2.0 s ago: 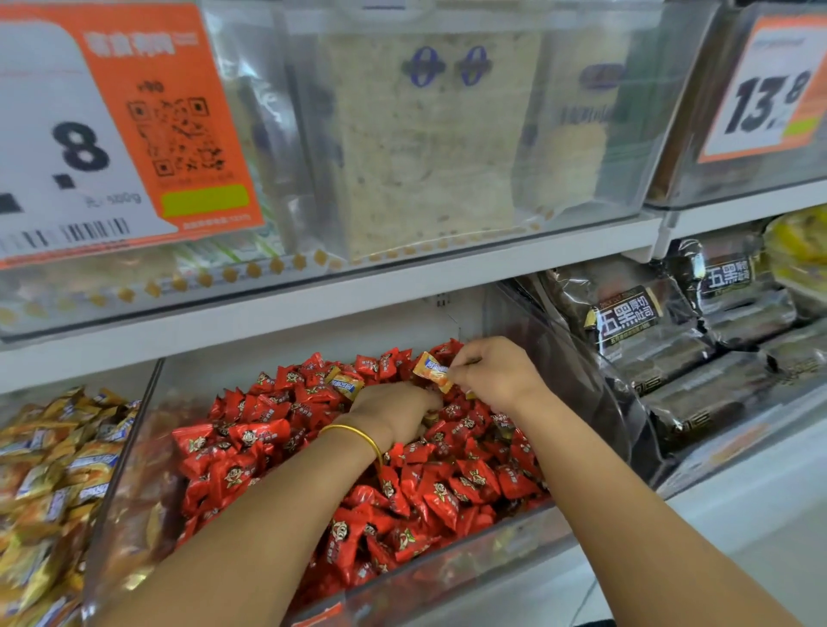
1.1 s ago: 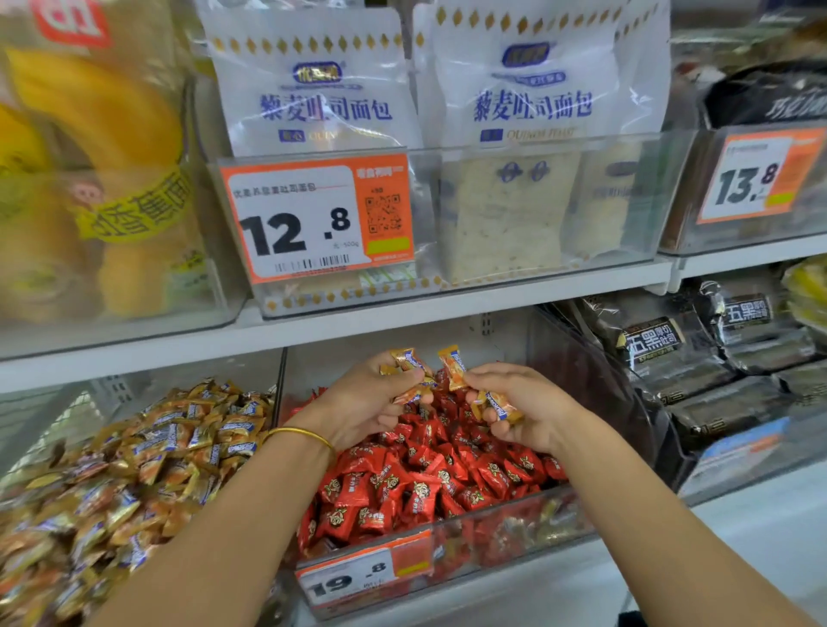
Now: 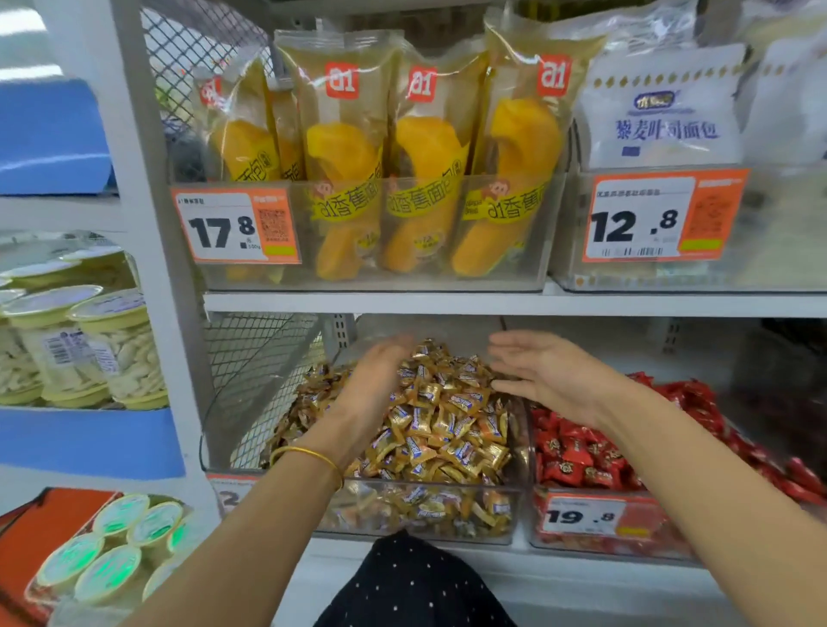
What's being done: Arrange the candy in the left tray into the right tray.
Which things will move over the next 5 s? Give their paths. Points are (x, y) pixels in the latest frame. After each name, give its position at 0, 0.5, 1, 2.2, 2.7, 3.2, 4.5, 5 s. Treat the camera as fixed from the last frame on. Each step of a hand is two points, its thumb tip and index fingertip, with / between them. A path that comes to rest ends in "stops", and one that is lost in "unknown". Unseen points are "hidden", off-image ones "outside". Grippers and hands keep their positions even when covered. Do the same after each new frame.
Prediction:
handful of gold-wrapped candies: hidden hidden (761, 489) (716, 476) (772, 434) (817, 443) hidden hidden
handful of gold-wrapped candies: hidden hidden hidden hidden (705, 442) (725, 452) hidden hidden
left hand: (415, 342)/(420, 329) (788, 454)/(803, 443) (714, 472)/(716, 461) (691, 457)/(700, 452) (715, 434)/(725, 444) (744, 469)/(744, 468) (537, 371)/(576, 360) (736, 465)/(730, 449)
right hand: (495, 361)/(486, 341) outside/(821, 423) outside (710, 484)/(697, 461) (758, 420)/(757, 415) (801, 380)/(802, 413) (612, 364)/(592, 345) (770, 446)/(761, 458)

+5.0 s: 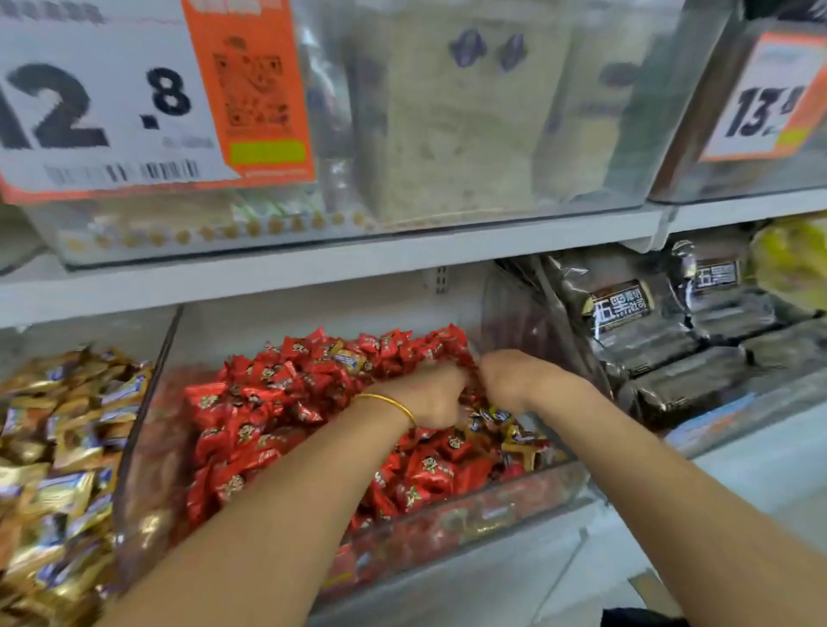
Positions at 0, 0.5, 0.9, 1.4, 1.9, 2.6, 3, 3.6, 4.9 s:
handful of gold-wrapped candies: hidden (454, 415) (412, 378) (370, 363) (358, 349) (359, 349) (341, 361) (361, 376) outside
handful of gold-wrapped candies: hidden hidden (471, 420) (438, 390) (477, 360) (424, 388) (457, 388) hidden (101, 441)
left hand: (468, 416)/(468, 396) (449, 425)/(452, 401) (413, 394)/(413, 394) (369, 355)/(381, 347) (359, 332)/(362, 337) (361, 343)/(375, 331) (367, 327)/(365, 334) (386, 386)/(385, 385) (18, 422)/outside
right hand: (495, 388)/(490, 401) (461, 434)/(449, 393) (444, 416)/(436, 377) (408, 377)/(395, 352) (444, 332)/(459, 347) (380, 355)/(372, 345) (402, 362)/(411, 370) (461, 422)/(438, 414) (7, 407)/outside

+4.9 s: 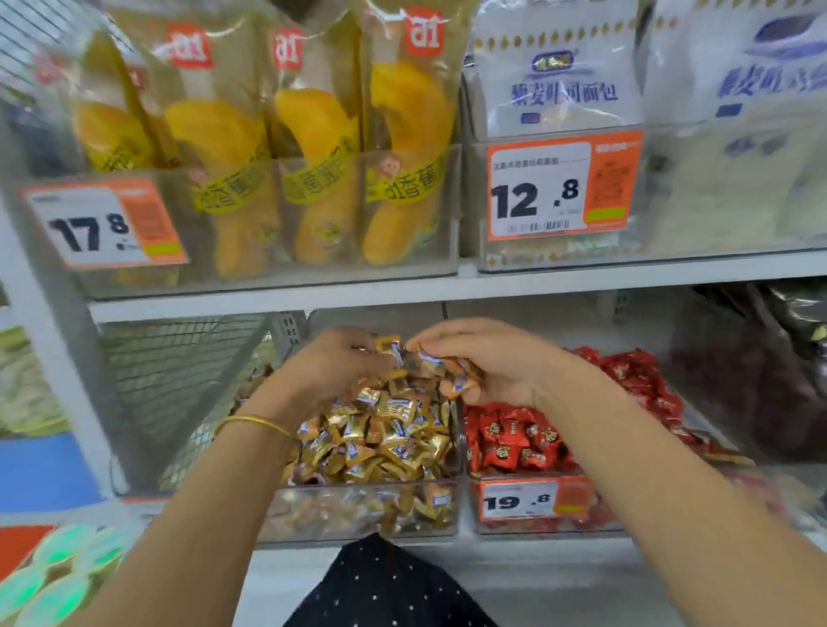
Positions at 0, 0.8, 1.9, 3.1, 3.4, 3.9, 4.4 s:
handful of gold-wrapped candies: hidden hidden (649, 420) (680, 379) (670, 403) (654, 442) (670, 413)
left hand: (403, 358)/(392, 360) (670, 421)/(677, 419) (618, 390)/(621, 389) (628, 412)/(643, 410) (600, 399)/(628, 393) (607, 435)/(638, 418) (618, 428)/(628, 413)
right hand: (413, 346)/(403, 350) (722, 396)/(689, 400) (672, 408)/(643, 378) (664, 384)/(663, 371) (649, 425)/(644, 416) (653, 451)/(642, 437) (641, 410)/(634, 401)

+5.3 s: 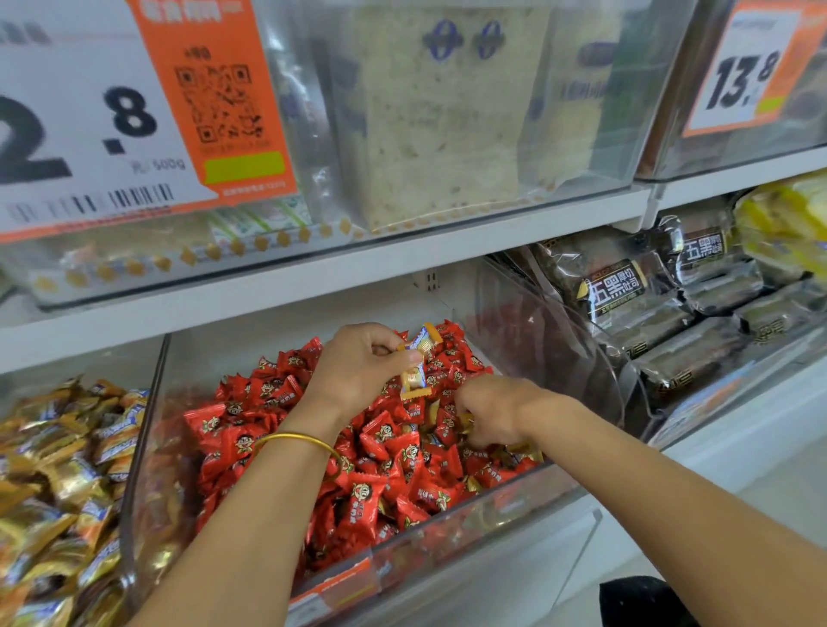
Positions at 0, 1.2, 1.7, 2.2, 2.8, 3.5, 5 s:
handful of gold-wrapped candies: (465, 420) (448, 395) (471, 366) (499, 347) (502, 339) (153, 449) hidden
handful of gold-wrapped candies: (417, 359) (391, 345) (395, 359) (423, 426) (450, 394) (75, 454) hidden
left hand: (423, 352)/(413, 363) (392, 341)/(403, 316) (420, 371)/(434, 373) (418, 436)/(452, 415) (453, 410)/(459, 388) (87, 482)/(107, 465) (455, 444)/(450, 449)
right hand: (465, 436)/(467, 421) (434, 416)/(422, 398) (447, 365)/(452, 369) (473, 333)/(478, 340) (480, 314)/(486, 324) (85, 447)/(99, 463) (499, 437)/(501, 442)

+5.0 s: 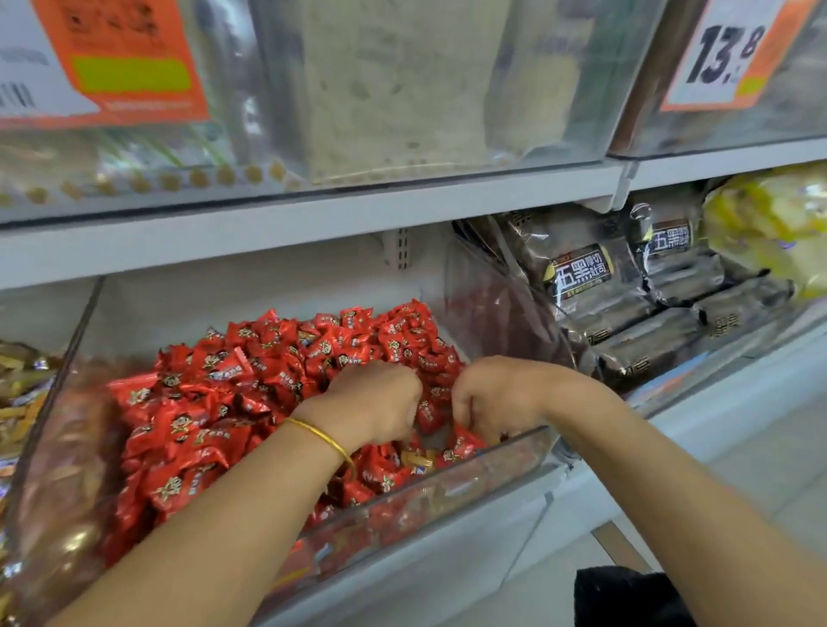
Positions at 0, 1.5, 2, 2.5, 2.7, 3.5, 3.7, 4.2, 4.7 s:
handful of gold-wrapped candies: hidden (459, 380) (435, 413) (425, 399) (422, 350) (312, 339) (68, 427) hidden hidden
handful of gold-wrapped candies: hidden (501, 394) (474, 376) (453, 372) (444, 370) (400, 361) (193, 406) hidden hidden
left hand: (412, 426)/(406, 430) (459, 390)/(459, 372) (458, 446)/(457, 413) (424, 382)/(433, 377) (421, 343)/(430, 331) (311, 348)/(322, 305) (59, 439)/(67, 392) outside (448, 433)/(455, 418)
right hand: (456, 420)/(458, 424) (466, 333)/(463, 346) (454, 337)/(479, 377) (461, 445)/(478, 437) (437, 464)/(457, 455) (379, 335)/(393, 352) (165, 372)/(177, 392) outside (496, 367)/(461, 378)

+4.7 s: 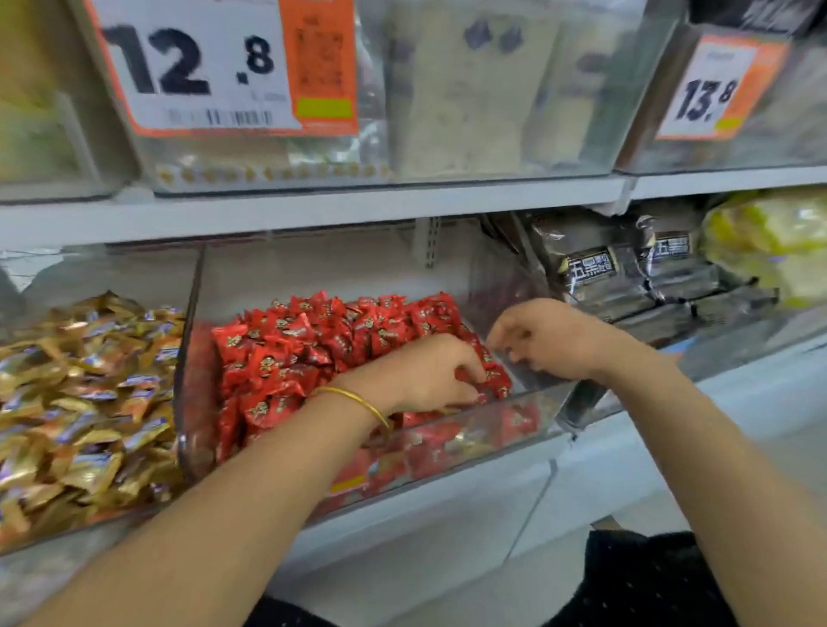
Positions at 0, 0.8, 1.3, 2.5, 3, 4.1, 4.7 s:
handful of gold-wrapped candies: hidden hidden (450, 416) (431, 360) (429, 346) (416, 317) (126, 368)
handful of gold-wrapped candies: hidden hidden hidden hidden (490, 398) (482, 388) (220, 334)
left hand: (477, 389)/(482, 381) (451, 408)/(455, 397) (446, 405)/(443, 403) (422, 347)/(422, 345) (423, 332)/(426, 328) (415, 304)/(415, 303) (140, 343)/(122, 344)
right hand: (518, 339)/(488, 348) (480, 407)/(486, 414) (461, 377)/(463, 388) (462, 417)/(455, 407) (491, 415)/(476, 407) (479, 406)/(483, 402) (217, 331)/(243, 342)

